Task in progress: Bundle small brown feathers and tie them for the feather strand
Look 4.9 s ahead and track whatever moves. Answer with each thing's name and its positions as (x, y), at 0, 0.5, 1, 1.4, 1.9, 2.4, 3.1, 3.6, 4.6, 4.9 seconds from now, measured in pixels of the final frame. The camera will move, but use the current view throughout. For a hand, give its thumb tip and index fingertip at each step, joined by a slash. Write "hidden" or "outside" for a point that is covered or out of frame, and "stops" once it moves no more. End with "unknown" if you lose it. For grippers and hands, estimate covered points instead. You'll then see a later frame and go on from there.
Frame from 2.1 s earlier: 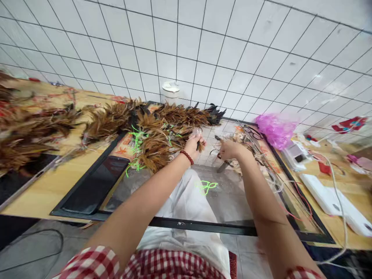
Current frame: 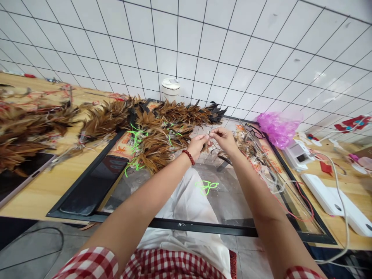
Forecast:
left hand: (211, 134)/(209, 141) (207, 132)/(205, 136) (205, 131)/(204, 136) (201, 131)/(201, 135) (201, 130)/(201, 136) (212, 137)/(210, 141) (209, 133)/(208, 138) (210, 134)/(208, 140) (213, 137)/(211, 142) (215, 138)/(212, 143)
right hand: (210, 134)/(210, 136) (217, 147)/(216, 148) (222, 141)/(221, 140) (219, 135)/(217, 135) (216, 139)/(216, 141) (214, 140)/(214, 140) (211, 137)/(212, 140) (209, 134)/(211, 136) (211, 135)/(208, 134) (210, 134)/(210, 138)

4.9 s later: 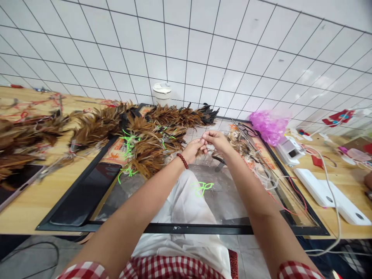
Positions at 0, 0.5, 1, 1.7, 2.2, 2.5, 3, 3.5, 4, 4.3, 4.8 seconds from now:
small brown feather bundle: (203, 147) (196, 148) (196, 146) (201, 150) (203, 145) (209, 149) (198, 142) (198, 144) (205, 146) (209, 147) (208, 139)
neon green string: (205, 187) (201, 189) hidden hidden hidden hidden hidden (202, 141) (201, 139) hidden hidden
left hand: (206, 139)/(204, 144) (199, 135)/(198, 139) (200, 136)/(199, 139) (207, 144)/(204, 148) (204, 138)/(202, 144) (215, 150)/(209, 155) (200, 132)/(201, 139) (203, 135)/(202, 137) (210, 146)/(208, 147) (211, 146)/(209, 148) (208, 138)/(208, 140)
right hand: (201, 135)/(202, 140) (196, 186)/(189, 188) (211, 138)/(208, 139) (210, 132)/(203, 135) (212, 146)/(208, 150) (213, 141)/(208, 143) (203, 137)/(200, 132) (204, 138)/(207, 139) (206, 139)/(205, 139) (201, 137)/(206, 141) (207, 127)/(211, 131)

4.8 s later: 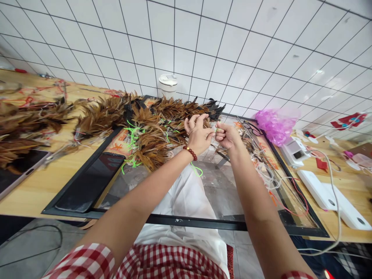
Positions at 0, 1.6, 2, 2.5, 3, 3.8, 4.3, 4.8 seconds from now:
small brown feather bundle: (214, 135) (205, 133) (205, 133) (206, 137) (210, 141) (203, 139) (200, 137) (202, 133)
neon green string: hidden (206, 127) (207, 128) (208, 130) (207, 133) (207, 137) (206, 135) (208, 134)
left hand: (214, 134)/(214, 135) (205, 131)/(205, 133) (209, 128)/(207, 130) (208, 135)/(207, 137) (210, 140)/(207, 145) (205, 135)/(205, 133) (204, 133)/(202, 130) (205, 132)/(203, 129)
right hand: (214, 122)/(218, 126) (207, 135)/(205, 136) (206, 136)/(205, 138) (212, 132)/(209, 135) (212, 131)/(209, 131) (206, 141)/(207, 137) (205, 136)/(203, 137) (206, 134)/(204, 133)

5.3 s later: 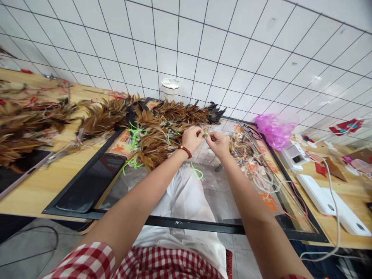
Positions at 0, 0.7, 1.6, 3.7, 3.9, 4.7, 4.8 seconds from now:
small brown feather bundle: (203, 136) (206, 137) (206, 138) (174, 137) (181, 132) hidden hidden
right hand: (207, 136)/(206, 136) (207, 133)/(205, 132) (213, 133)/(213, 134) (176, 130)/(173, 126) (191, 127)/(189, 124) (235, 150)/(233, 150) (246, 149)/(246, 148)

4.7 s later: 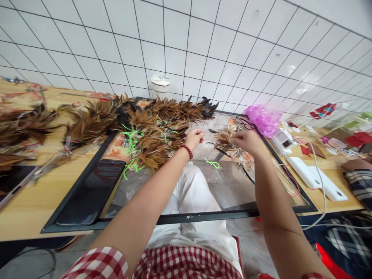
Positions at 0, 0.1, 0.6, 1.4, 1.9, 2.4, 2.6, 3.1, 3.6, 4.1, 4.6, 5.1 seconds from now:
right hand: (231, 142)/(229, 142) (241, 140)/(241, 140) (253, 148)/(253, 149) (237, 139)/(235, 135) (238, 151)/(231, 148) unknown

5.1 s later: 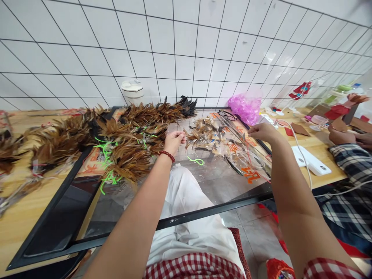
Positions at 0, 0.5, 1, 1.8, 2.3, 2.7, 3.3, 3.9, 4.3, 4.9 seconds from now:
long black feather: (234, 165) (234, 165) (234, 165) (234, 165) (234, 165) (234, 165) (234, 165) (234, 168) (224, 157) (225, 156)
white cord: hidden hidden hidden (254, 161) (254, 161) (254, 161) (257, 163) hidden hidden (249, 150)
right hand: (250, 136)/(249, 134) (245, 129)/(246, 130) (227, 138)/(230, 138) (233, 134)/(236, 135) (236, 145)/(240, 143) (233, 134)/(230, 130) (240, 145)/(239, 146) (230, 157)/(232, 159) (221, 146)/(217, 140) (259, 130)/(262, 134)

